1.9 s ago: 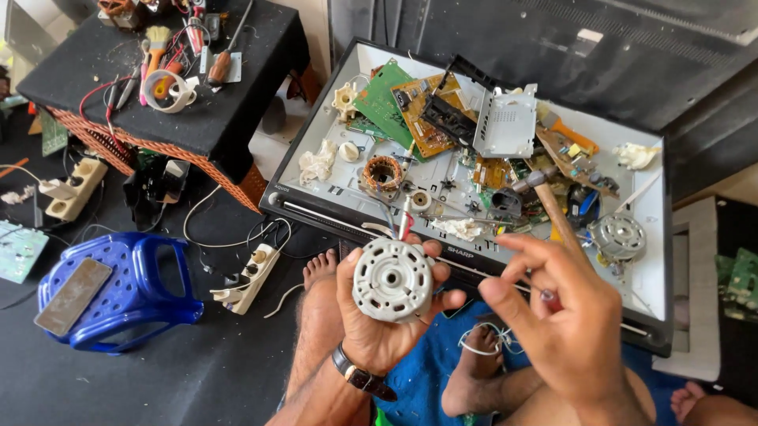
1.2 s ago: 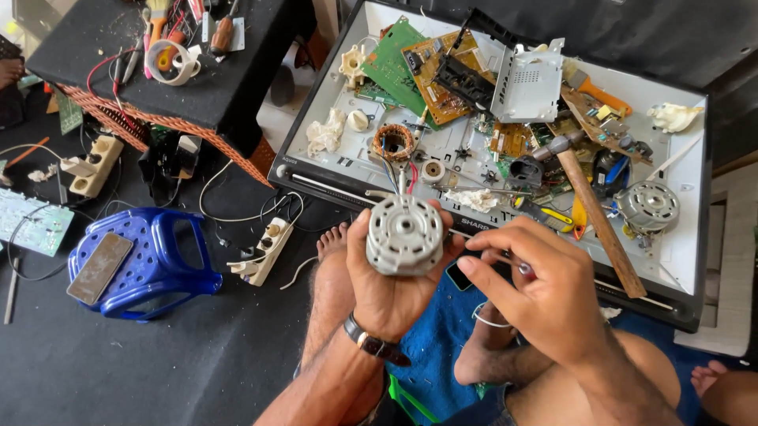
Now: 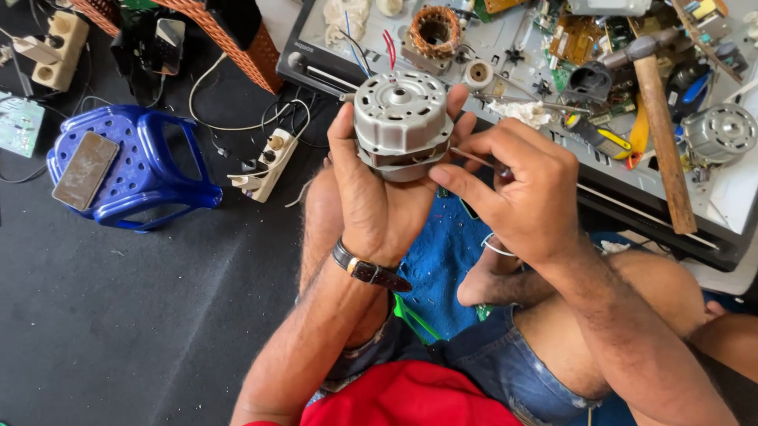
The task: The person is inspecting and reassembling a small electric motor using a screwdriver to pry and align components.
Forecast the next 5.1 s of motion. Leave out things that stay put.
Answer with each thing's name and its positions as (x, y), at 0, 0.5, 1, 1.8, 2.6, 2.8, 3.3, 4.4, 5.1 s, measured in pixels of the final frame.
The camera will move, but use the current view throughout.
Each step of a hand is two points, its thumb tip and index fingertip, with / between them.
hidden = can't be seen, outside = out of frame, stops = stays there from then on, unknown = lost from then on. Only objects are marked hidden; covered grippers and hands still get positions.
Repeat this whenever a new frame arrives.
silver electric motor with wires: (402, 122) (382, 112) (363, 123) (348, 167) (334, 169) (293, 175) (332, 167) (68, 236) (184, 138)
red-handled screwdriver: (486, 163) (458, 185) hidden hidden hidden hidden hidden hidden hidden
left hand: (344, 109)/(410, 74) (323, 100)/(385, 58) (300, 101)/(369, 65) (282, 151)/(348, 112) (267, 144)/(321, 121) (218, 152)/(280, 126) (270, 154)/(319, 123) outside/(56, 169) unknown
right hand: (436, 174)/(460, 159) (440, 191)/(442, 189) (400, 257)/(404, 245) (410, 179)/(410, 179) (415, 216)/(417, 228) (417, 228)/(416, 233) (432, 240)/(458, 251) (307, 174)/(308, 176) (292, 143)/(294, 141)

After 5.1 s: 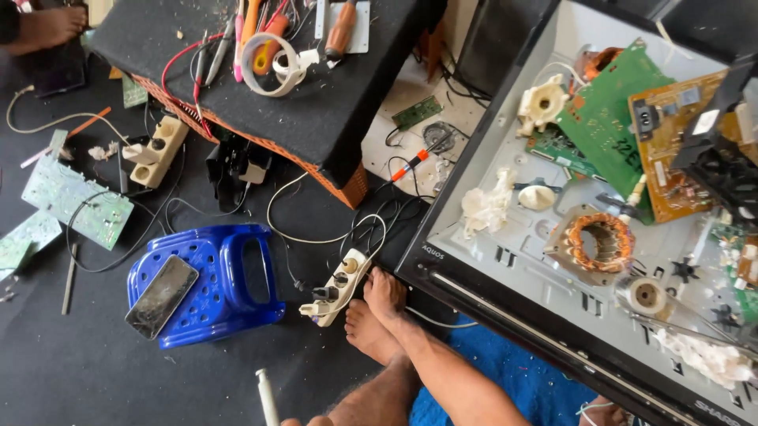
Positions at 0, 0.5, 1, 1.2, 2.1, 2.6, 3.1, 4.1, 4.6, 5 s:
right hand: (369, 283)/(371, 280) (549, 406)/(545, 391) outside outside outside outside outside outside outside outside

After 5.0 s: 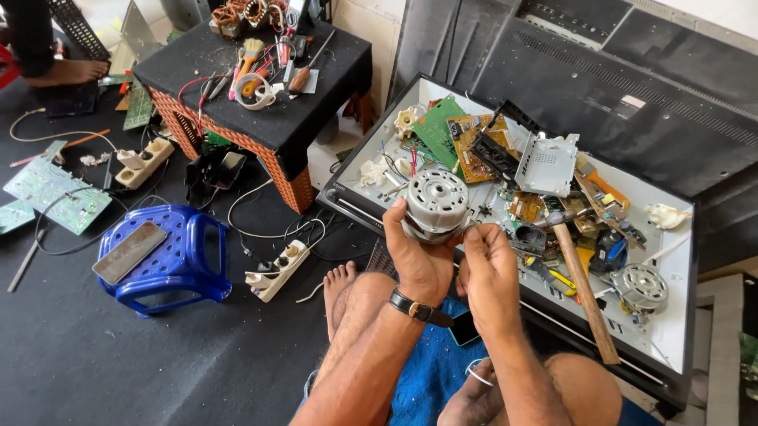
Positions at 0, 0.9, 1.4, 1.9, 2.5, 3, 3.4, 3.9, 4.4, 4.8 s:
silver electric motor with wires: (436, 205) (461, 220) (436, 205) (434, 206) (439, 206) (440, 205) (446, 204) (445, 207) (439, 205) (436, 206)
red-handled screwdriver: hidden (534, 238) (494, 243) (488, 243) (495, 244) (494, 241) (503, 240) (504, 242) (511, 238) (537, 228)
left hand: (395, 193)/(426, 187) (433, 197)/(455, 192) (401, 188)/(441, 189) (394, 190)/(442, 187) (406, 189)/(447, 191) (415, 188)/(440, 207) (434, 197)/(441, 210) (428, 197)/(449, 208) (424, 196)/(444, 205) (425, 199)/(435, 206)
right hand: (477, 231)/(462, 243) (510, 219)/(500, 224) (464, 229)/(461, 233) (469, 230)/(457, 236) (463, 238)/(463, 233) (461, 234)/(465, 228) (472, 234)/(474, 221) (477, 234)/(478, 218) (508, 246)/(516, 217) (528, 249)/(542, 221)

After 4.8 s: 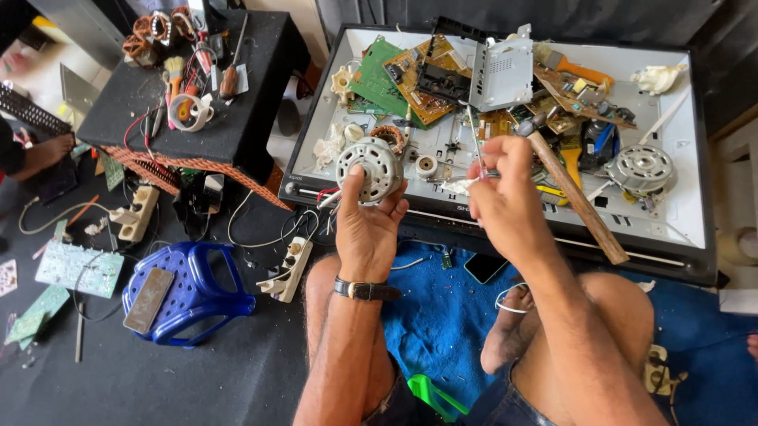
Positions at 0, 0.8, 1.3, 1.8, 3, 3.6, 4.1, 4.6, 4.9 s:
red-handled screwdriver: (481, 156) (443, 182) (436, 183) (433, 186) (435, 194) (432, 197) stops
left hand: (351, 169)/(372, 170) (360, 178)/(375, 171) (366, 180)/(380, 173) (367, 181)/(380, 176) (369, 182)/(375, 178) (382, 174)/(362, 175) stops
right hand: (478, 183)/(484, 147) (468, 176)/(450, 173) (445, 180)/(438, 175) (441, 183)/(436, 177) (419, 187)/(430, 184) (423, 184)/(432, 195) (419, 192)/(424, 182) (426, 181)/(433, 175) (420, 189)/(425, 184)

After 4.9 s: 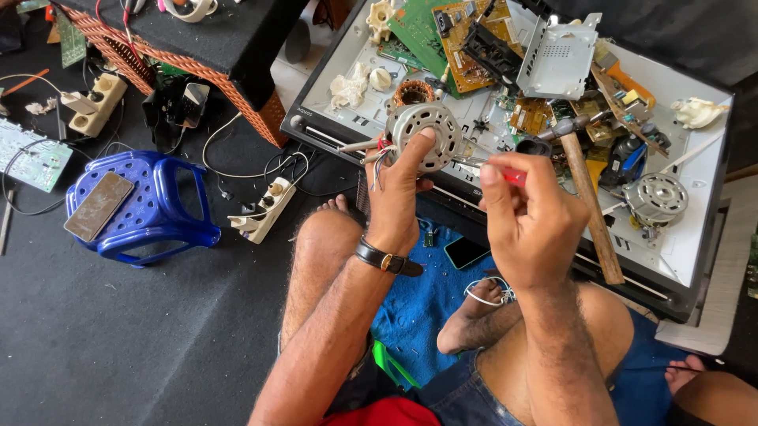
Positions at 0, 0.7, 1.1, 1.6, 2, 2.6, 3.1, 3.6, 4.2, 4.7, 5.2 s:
right hand: (491, 162)/(496, 158) (504, 150)/(505, 142) (487, 163)/(484, 157) (494, 168)/(487, 158) (500, 156)/(497, 151) (499, 150)/(503, 150) (489, 150)/(502, 167) (501, 161)/(494, 169) (484, 165)/(501, 160) (477, 169)/(493, 168) (471, 165)/(497, 164)

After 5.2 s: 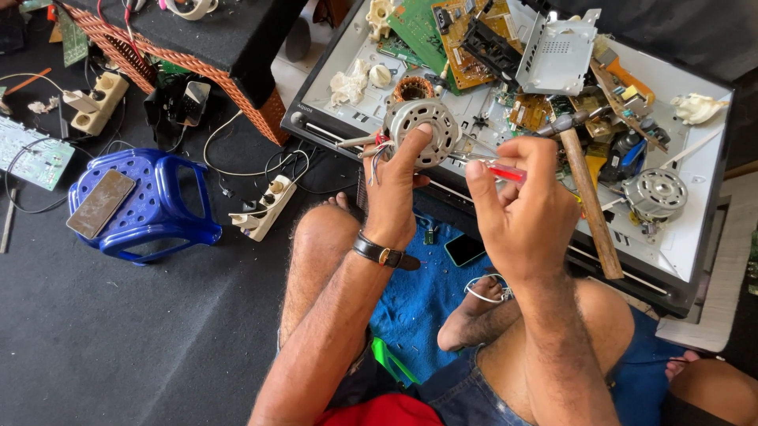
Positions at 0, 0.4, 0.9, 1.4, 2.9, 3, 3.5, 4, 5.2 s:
silver electric motor with wires: (422, 131) (423, 132) (420, 133) (418, 134) (419, 135) (417, 134) (427, 139) (434, 145) (439, 150)
red-handled screwdriver: (491, 167) (490, 167) (495, 178) (494, 168) (477, 177) (477, 175) (683, 192) (656, 200) (671, 208)
round silver motor housing: (656, 193) (656, 193) (656, 193) (656, 193) (656, 193) (656, 193) (656, 193) (664, 195) (673, 175)
left hand: (432, 127)/(398, 126) (432, 128)/(399, 127) (432, 129)/(397, 127) (430, 130)/(396, 127) (435, 130)/(385, 124) (435, 130)/(384, 123) (422, 124)/(420, 139) (421, 131)/(434, 142) (433, 141)/(431, 142)
right hand: (471, 161)/(497, 159) (478, 159)/(493, 160) (483, 150)/(511, 200) (484, 158)/(502, 170) (466, 166)/(478, 179) (465, 165)/(478, 177) (657, 159)/(636, 173) (638, 201)/(692, 183) (661, 215)/(676, 214)

